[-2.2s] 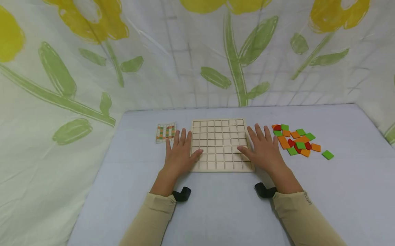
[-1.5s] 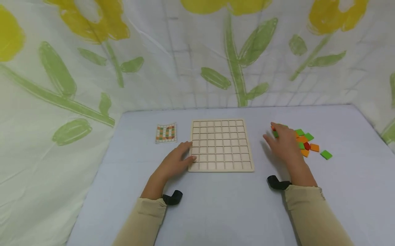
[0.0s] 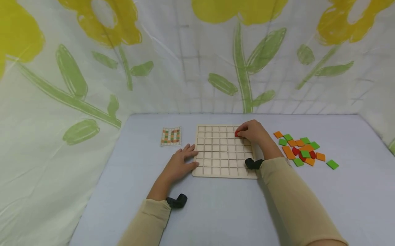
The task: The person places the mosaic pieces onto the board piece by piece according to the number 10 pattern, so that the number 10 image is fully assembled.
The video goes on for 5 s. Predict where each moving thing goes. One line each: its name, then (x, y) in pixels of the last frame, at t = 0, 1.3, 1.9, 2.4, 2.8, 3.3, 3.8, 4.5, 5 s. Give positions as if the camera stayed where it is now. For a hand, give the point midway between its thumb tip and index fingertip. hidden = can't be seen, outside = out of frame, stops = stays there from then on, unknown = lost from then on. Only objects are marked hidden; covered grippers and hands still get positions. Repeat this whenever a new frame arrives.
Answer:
orange square tile: (278, 135) (278, 135) (278, 135) (275, 135) (256, 128) (232, 133) stops
right hand: (235, 133) (236, 134) (276, 130) (272, 137) (253, 128) (230, 131) (229, 134) (271, 128) (282, 139)

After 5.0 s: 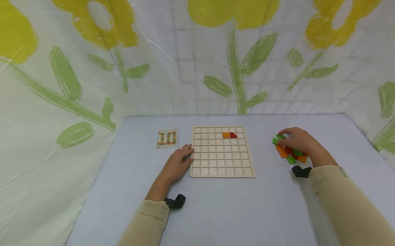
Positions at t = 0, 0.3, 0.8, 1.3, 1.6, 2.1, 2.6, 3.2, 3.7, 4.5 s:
green square tile: (276, 141) (276, 141) (271, 142) (252, 133) (240, 136) (234, 141) stops
orange square tile: (285, 143) (285, 143) (285, 143) (285, 143) (285, 143) (285, 143) (285, 143) (284, 143) (284, 143) (262, 138)
right hand: (275, 139) (273, 141) (270, 142) (249, 133) (238, 136) (232, 140) (233, 141) (270, 131) (282, 143) (258, 138)

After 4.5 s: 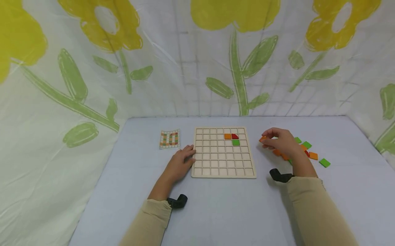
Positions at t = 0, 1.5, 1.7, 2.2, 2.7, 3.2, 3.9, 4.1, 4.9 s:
orange square tile: (263, 139) (237, 148) stops
green square tile: (282, 137) (282, 137) (282, 137) (282, 137) (276, 142) (269, 145) (241, 152) (239, 155) (238, 156)
right hand: (260, 139) (237, 146) (246, 144) (276, 139) (272, 143) (268, 146) (240, 152) (238, 154) (236, 154)

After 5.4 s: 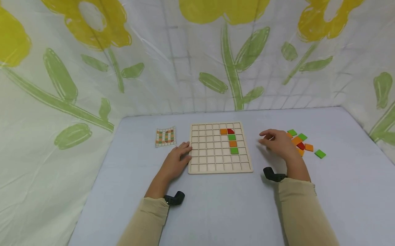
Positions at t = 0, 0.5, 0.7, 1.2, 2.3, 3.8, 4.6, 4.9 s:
red quarter-circle tile: (286, 144) (286, 144) (286, 143) (281, 140) (245, 145) (235, 158) stops
right hand: (258, 139) (288, 140) (285, 142) (277, 142) (240, 147) (230, 158) (262, 141) (264, 144)

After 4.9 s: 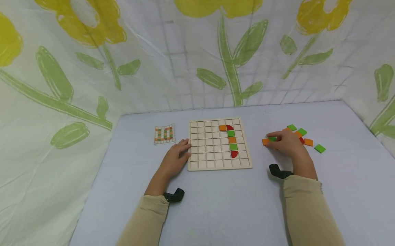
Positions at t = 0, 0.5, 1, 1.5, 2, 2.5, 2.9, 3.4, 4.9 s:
orange square tile: (265, 141) (257, 140) (228, 150) (226, 155) stops
red quarter-circle tile: (286, 142) (286, 142) (286, 142) (286, 142) (286, 142) (286, 142) (286, 141) (286, 140) (239, 140)
right hand: (263, 140) (253, 142) (227, 149) (224, 154) (224, 155) (230, 150) (262, 134) (283, 139) (232, 143)

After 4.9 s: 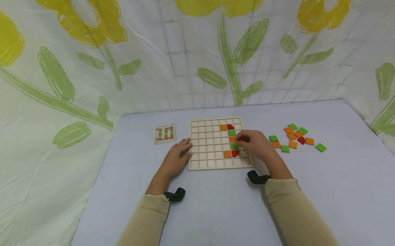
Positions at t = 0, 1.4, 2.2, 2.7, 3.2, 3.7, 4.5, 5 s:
red quarter-circle tile: (239, 139) (218, 154) stops
green square tile: (273, 138) (273, 138) (273, 138) (271, 138) (269, 138) (250, 139) (218, 147) (217, 147)
right hand: (233, 142) (215, 153) (220, 153) (261, 135) (264, 138) (248, 139) (217, 147) (214, 147)

